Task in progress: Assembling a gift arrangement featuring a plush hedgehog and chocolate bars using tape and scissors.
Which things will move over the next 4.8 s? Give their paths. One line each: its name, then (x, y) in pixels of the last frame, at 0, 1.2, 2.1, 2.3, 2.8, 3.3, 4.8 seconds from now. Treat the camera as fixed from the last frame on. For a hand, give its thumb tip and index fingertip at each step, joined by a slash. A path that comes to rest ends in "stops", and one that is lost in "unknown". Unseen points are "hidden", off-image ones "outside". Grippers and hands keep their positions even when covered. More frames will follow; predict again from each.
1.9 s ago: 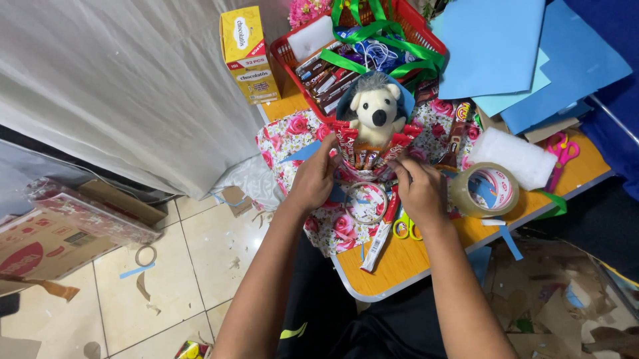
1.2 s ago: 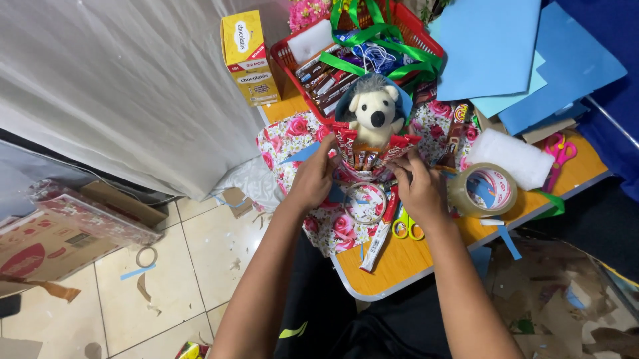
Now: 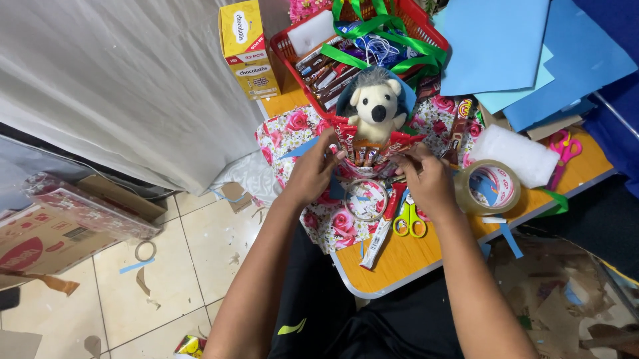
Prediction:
red Astor wafer stick packet: (337, 134) (340, 136) (332, 139) (334, 139) (330, 134) (292, 147) (327, 183)
red Astor wafer stick packet: (401, 149) (404, 150) (467, 162) (445, 165) (417, 166) (412, 173) (416, 166)
left hand: (341, 155)/(343, 134) (343, 154)/(340, 149) (332, 143)/(336, 141) (337, 145)/(338, 137) (330, 141)/(330, 135) (300, 154)/(296, 151) (320, 200)/(320, 179)
right hand: (393, 156)/(397, 156) (391, 161)/(399, 156) (447, 162)/(456, 154) (430, 173)/(435, 169) (404, 181)/(411, 177) stops

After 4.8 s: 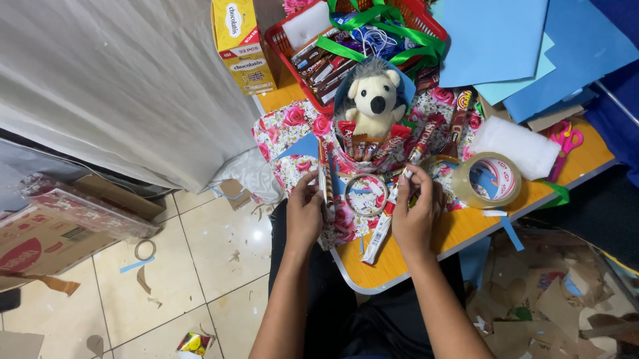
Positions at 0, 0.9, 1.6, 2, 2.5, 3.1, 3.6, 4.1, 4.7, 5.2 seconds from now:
red Astor wafer stick packet: (415, 158) (407, 143) stops
red Astor wafer stick packet: (380, 228) (380, 228) (381, 223) (411, 189) (405, 192) (406, 189) (406, 175) stops
thin white tape roll: (365, 194) (365, 194) (365, 194) (365, 194) (365, 194) (365, 194) (366, 207) (385, 205) (372, 222) (368, 210)
left hand: (319, 195)/(319, 174) (332, 184)/(324, 177) (338, 190)/(331, 189) (337, 186)/(331, 186) (336, 186)/(331, 185) (340, 189)/(331, 186) (342, 198)/(327, 183) (341, 193)/(325, 181) (357, 203)/(369, 186) (345, 192)/(366, 176)
right hand: (403, 178)/(408, 168) (417, 178)/(419, 166) (378, 210)/(397, 186) (418, 195)/(444, 171) (407, 187)/(439, 163) (392, 188)/(397, 176) (383, 196)/(382, 183) (397, 187)/(392, 178) (383, 204)/(372, 204) (386, 211)/(362, 212)

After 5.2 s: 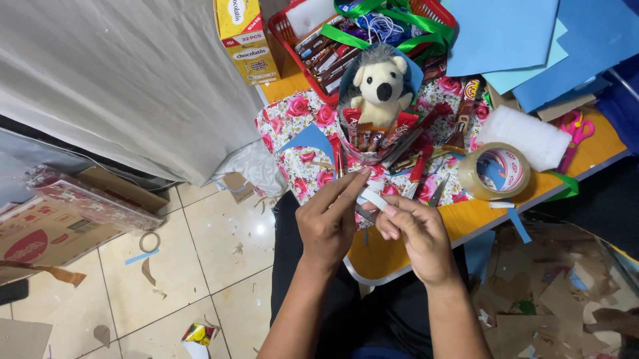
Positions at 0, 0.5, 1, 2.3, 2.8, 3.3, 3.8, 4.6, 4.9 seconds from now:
thin white tape roll: (373, 204) (373, 205) (371, 209) (376, 204) (381, 212) (381, 209) (382, 190) (367, 174) (367, 170)
yellow-handled scissors: (435, 197) (435, 197) (435, 197) (435, 197) (435, 197) (435, 197) (435, 197) (425, 222) (432, 224)
left hand: (350, 186)/(372, 169) (355, 189)/(381, 177) (354, 189)/(379, 183) (365, 198)/(374, 189) (371, 209)/(375, 197) (368, 204)/(376, 196) (355, 187)/(367, 195) (341, 180)/(359, 178) (339, 179)/(357, 175)
right hand: (391, 206)/(367, 206) (381, 208)/(369, 217) (383, 211)/(375, 236) (377, 206)/(367, 220) (370, 210)/(374, 225) (406, 207)/(385, 230) (415, 184)/(395, 185) (413, 235)/(435, 205) (419, 231)/(450, 201)

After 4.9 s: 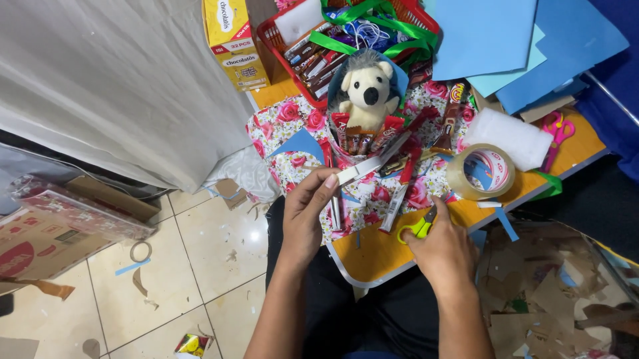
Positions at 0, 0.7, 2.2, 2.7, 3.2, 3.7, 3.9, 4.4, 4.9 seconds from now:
red Astor wafer stick packet: (333, 191) (333, 191) (333, 191) (333, 191) (333, 191) (333, 191) (322, 179) (319, 181) (318, 175)
thin white tape roll: (358, 171) (359, 171) (345, 182) (363, 202) (366, 215) stops
yellow-handled scissors: (422, 222) (425, 231) (473, 204) (419, 209) (404, 199) stops
left hand: (331, 179)/(349, 176) (334, 177)/(349, 176) (320, 187)/(340, 181) (364, 210)/(370, 197) (361, 209)/(361, 213) (350, 214)/(359, 209) (347, 193)/(322, 183) (321, 202)/(317, 196) (322, 199)/(327, 184)
right hand: (411, 230)/(440, 200) (429, 254)/(441, 223) (465, 235)/(454, 205) (420, 230)/(427, 221) (393, 213)/(390, 194) (379, 216)/(381, 216) (409, 196)/(407, 199) (394, 208)/(385, 199) (360, 224)/(361, 202)

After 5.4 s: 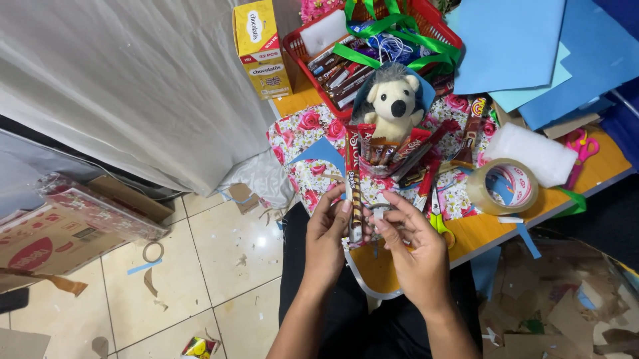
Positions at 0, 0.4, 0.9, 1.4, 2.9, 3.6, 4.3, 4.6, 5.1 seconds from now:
red Astor wafer stick packet: (354, 183) (341, 186) (344, 167) (346, 168) (346, 171) (347, 165) (360, 166) (366, 166) (378, 164)
left hand: (346, 205)/(350, 186) (339, 205)/(344, 185) (344, 191)/(342, 171) (348, 190)/(347, 171) (359, 194)/(349, 169) (357, 195)/(345, 171) (360, 199)/(358, 177) (361, 209)/(350, 180) (367, 215)/(361, 197)
right hand: (379, 228)/(385, 196) (381, 195)/(375, 190) (360, 218)/(374, 175) (358, 215)/(379, 177) (361, 212)/(376, 189) (357, 223)/(368, 194) (374, 214)/(374, 183) (375, 216)/(373, 191) (374, 220)/(371, 193)

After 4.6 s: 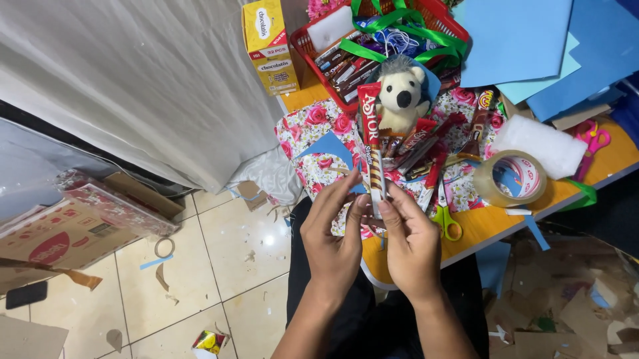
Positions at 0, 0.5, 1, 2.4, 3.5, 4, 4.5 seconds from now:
red Astor wafer stick packet: (373, 150) (387, 147) (392, 146) (405, 146) (388, 155) (397, 151) (394, 155)
left hand: (367, 200)/(357, 171) (373, 206)/(367, 188) (375, 206)/(371, 191) (374, 206)/(371, 197) (367, 212)/(375, 199) (376, 214)/(380, 206) (375, 213)/(375, 206)
right hand: (381, 208)/(379, 183) (380, 212)/(377, 185) (384, 211)/(381, 183) (398, 208)/(394, 178) (390, 218)/(383, 190) (395, 219)/(392, 190) (394, 222)/(393, 191)

